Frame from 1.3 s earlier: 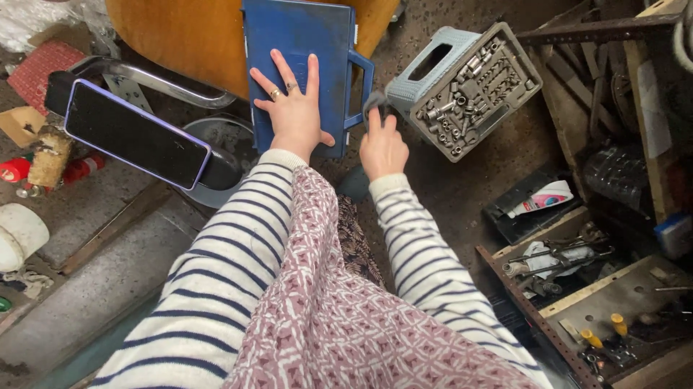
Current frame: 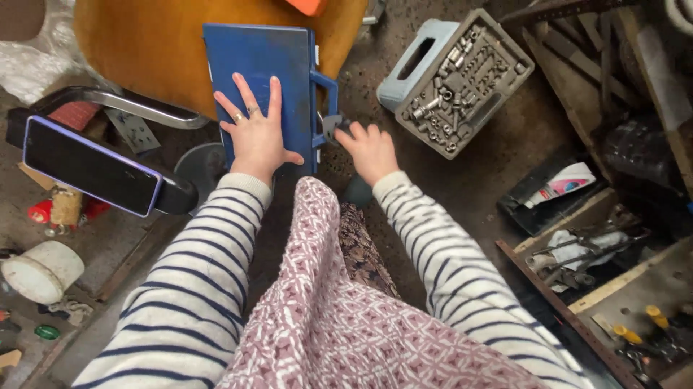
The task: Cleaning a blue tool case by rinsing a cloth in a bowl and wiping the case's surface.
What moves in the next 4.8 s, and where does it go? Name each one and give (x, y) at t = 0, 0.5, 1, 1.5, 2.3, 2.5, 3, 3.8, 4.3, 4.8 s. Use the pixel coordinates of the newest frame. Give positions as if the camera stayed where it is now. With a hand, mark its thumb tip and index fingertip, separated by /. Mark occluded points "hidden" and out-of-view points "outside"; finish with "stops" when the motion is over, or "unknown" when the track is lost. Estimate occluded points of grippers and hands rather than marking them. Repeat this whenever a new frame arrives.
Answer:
blue plastic tool case: (263, 97) (263, 97) (259, 98) (261, 96) (261, 93) (260, 96) (261, 97) (260, 97) (257, 89) (265, 81)
dark grey cloth: (334, 126) (340, 96) (333, 133) (324, 81) (326, 81) (325, 82) (333, 92) (334, 123) (304, 157) (314, 155)
left hand: (303, 161)/(272, 78) (300, 162)/(270, 79) (296, 164)/(267, 79) (294, 166)/(273, 81) (289, 165)/(271, 81) (284, 164)/(270, 81) (290, 163)/(271, 81) (291, 170)/(270, 82) (263, 139)/(265, 78) (283, 140)/(273, 74)
right hand: (363, 147)/(339, 131) (362, 117)/(333, 100) (353, 157)/(334, 141) (335, 112)/(326, 82) (331, 115)/(327, 87) (331, 115)/(327, 86) (330, 119)/(336, 91) (320, 149)/(334, 123) (310, 150)/(313, 150) (317, 151)/(323, 149)

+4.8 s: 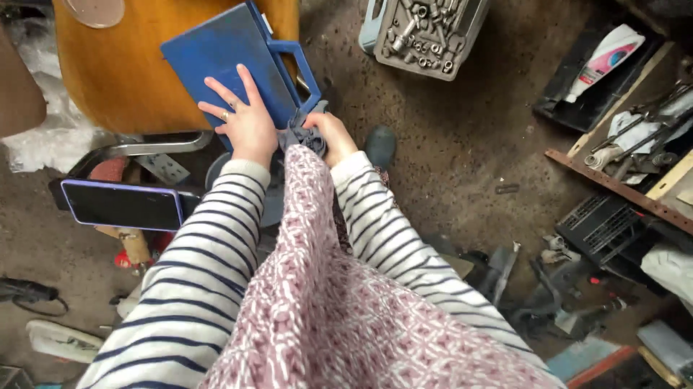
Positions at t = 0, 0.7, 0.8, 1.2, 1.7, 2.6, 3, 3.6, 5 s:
blue plastic tool case: (234, 78) (244, 91) (243, 88) (246, 98) (244, 98) (245, 95) (248, 97) (249, 92) (250, 89)
dark grey cloth: (304, 132) outside (258, 4) (268, 13) (280, 32) (282, 72) (297, 77) (296, 75) (332, 77)
left hand: (275, 128)/(237, 68) (302, 136)/(239, 71) (302, 137)/(239, 71) (254, 123)/(243, 77) (287, 153)/(240, 74) (292, 146)/(237, 76) (298, 145)/(239, 75) (298, 138)/(233, 72) (242, 172)/(232, 174)
right hand: (305, 126)/(310, 122) (257, 31)/(255, 8) (265, 41)/(263, 22) (282, 20)/(281, 27) (295, 56)/(293, 45) (282, 98)/(283, 80) (299, 95)/(300, 91) (313, 91)/(305, 82) (317, 39)/(326, 41)

